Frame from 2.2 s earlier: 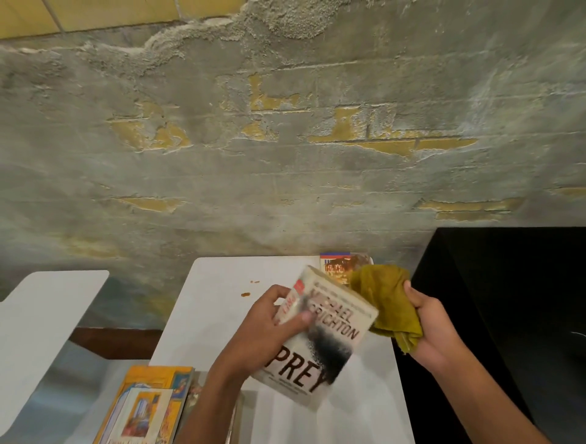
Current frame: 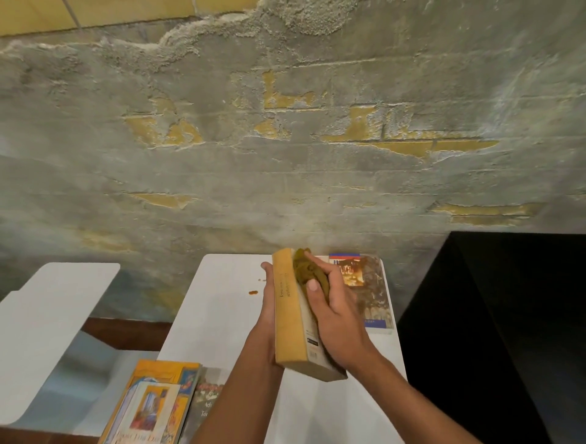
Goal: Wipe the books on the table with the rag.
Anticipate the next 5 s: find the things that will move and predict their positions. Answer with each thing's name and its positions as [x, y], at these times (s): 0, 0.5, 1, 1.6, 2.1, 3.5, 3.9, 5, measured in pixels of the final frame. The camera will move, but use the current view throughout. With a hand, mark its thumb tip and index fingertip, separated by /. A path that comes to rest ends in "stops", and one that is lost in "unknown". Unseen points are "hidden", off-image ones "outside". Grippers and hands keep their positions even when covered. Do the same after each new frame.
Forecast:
Michael Crichton Prey paperback: hidden hidden [307, 304] [298, 310] [291, 310] [310, 325] [283, 329] [209, 443]
olive-yellow rag: [310, 273] [328, 269] [337, 324] [353, 323] [366, 296] [310, 294] [332, 343] [333, 360]
right hand: [308, 277]/[305, 253] [327, 264]/[321, 260] [339, 301]/[333, 295] [359, 295]/[341, 297] [382, 269]/[366, 265] [314, 310]/[302, 290] [339, 318]/[328, 310] [343, 333]/[332, 331]

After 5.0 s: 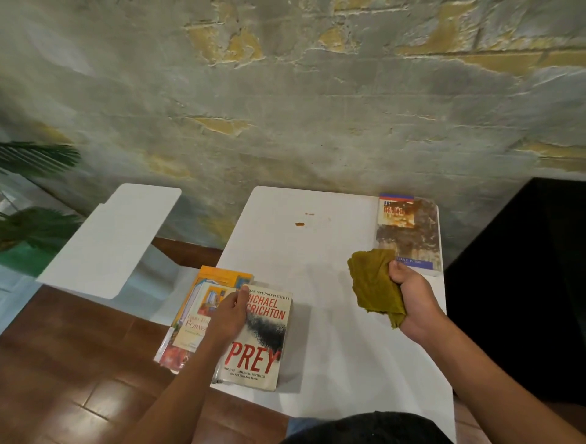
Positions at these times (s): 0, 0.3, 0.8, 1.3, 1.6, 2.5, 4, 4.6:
olive-yellow rag: [376, 283] [377, 282] [376, 282] [380, 283] [379, 287] [333, 229] [286, 252] [334, 219]
left hand: [245, 285]/[252, 306] [248, 284]/[248, 297] [291, 300]/[272, 270] [310, 306]/[294, 293] [312, 286]/[293, 294] [281, 234]/[270, 238] [278, 260]/[255, 231] [278, 263]/[255, 236]
right hand: [390, 261]/[380, 258] [390, 261]/[380, 256] [389, 262]/[380, 256] [392, 261]/[387, 257] [398, 264]/[376, 265] [333, 212]/[340, 213] [291, 260]/[280, 250] [336, 227]/[337, 218]

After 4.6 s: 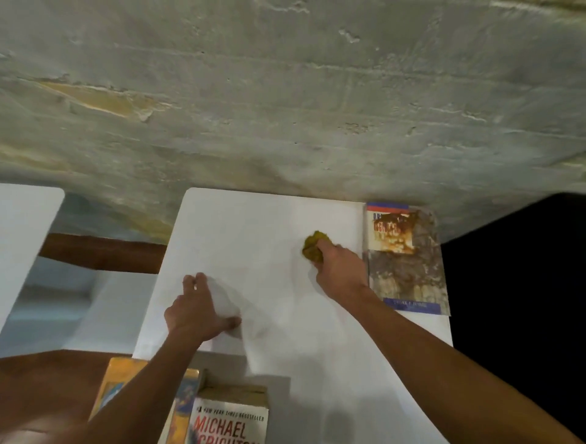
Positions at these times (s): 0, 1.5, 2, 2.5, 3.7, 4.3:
olive-yellow rag: [315, 247] [440, 286] [445, 312] [425, 307] [433, 313] [449, 308]
left hand: [241, 320]/[200, 276] [437, 304]/[447, 279] [326, 280]/[313, 261] [329, 288]/[308, 264] stops
right hand: [319, 261]/[318, 244] [449, 266]/[443, 264] [457, 294]/[453, 289] [424, 298]/[432, 287] [429, 304]/[433, 300] [449, 297]/[455, 302]

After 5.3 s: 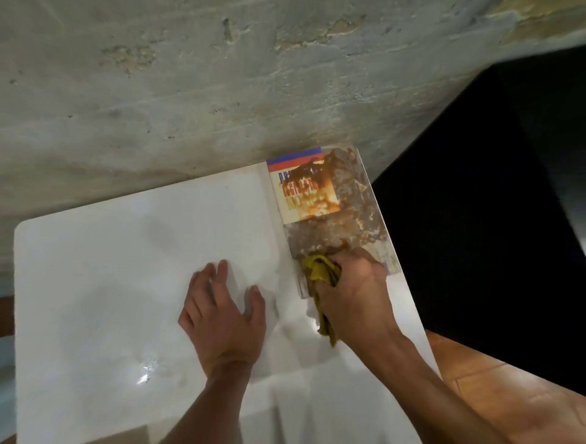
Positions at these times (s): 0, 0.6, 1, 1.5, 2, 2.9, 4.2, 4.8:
olive-yellow rag: [320, 283] [377, 267] [385, 254] [380, 241] [372, 214] [358, 168] [356, 173] [353, 171]
right hand: [323, 272]/[323, 274] [371, 255]/[378, 263] [380, 238]/[390, 251] [382, 222]/[389, 238] [375, 199]/[383, 212] [359, 155]/[372, 168] [358, 153]/[377, 164] [348, 153]/[368, 162]

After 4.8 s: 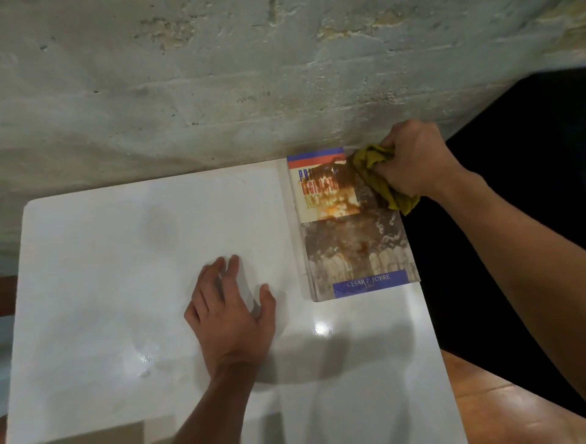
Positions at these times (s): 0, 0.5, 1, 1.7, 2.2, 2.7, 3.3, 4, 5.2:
olive-yellow rag: [377, 174] [376, 168] [369, 173] [372, 162] [360, 165] [345, 167] [341, 168] [336, 167] [331, 166]
right hand: [372, 155]/[394, 166] [364, 144]/[384, 154] [370, 167]/[377, 170] [372, 157]/[384, 157] [364, 160]/[370, 163] [353, 159]/[356, 158] [352, 163]/[348, 158] [336, 171]/[326, 161] [330, 177]/[337, 164]

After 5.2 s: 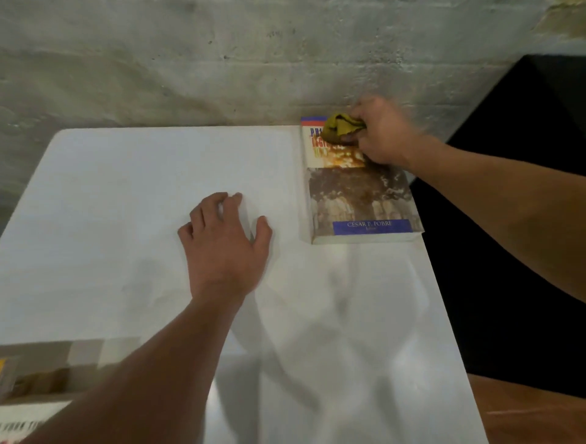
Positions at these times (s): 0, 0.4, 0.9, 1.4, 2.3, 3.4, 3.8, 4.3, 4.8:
olive-yellow rag: [342, 129] [343, 120] [332, 121] [328, 122] [326, 134] [321, 116] [365, 124] [369, 130] [377, 137]
right hand: [340, 137]/[347, 130] [350, 124]/[351, 123] [342, 128]/[340, 128] [337, 130]/[338, 129] [325, 139]/[324, 133] [324, 121]/[325, 118] [362, 130]/[364, 126] [361, 131]/[367, 124] [376, 141]/[380, 137]

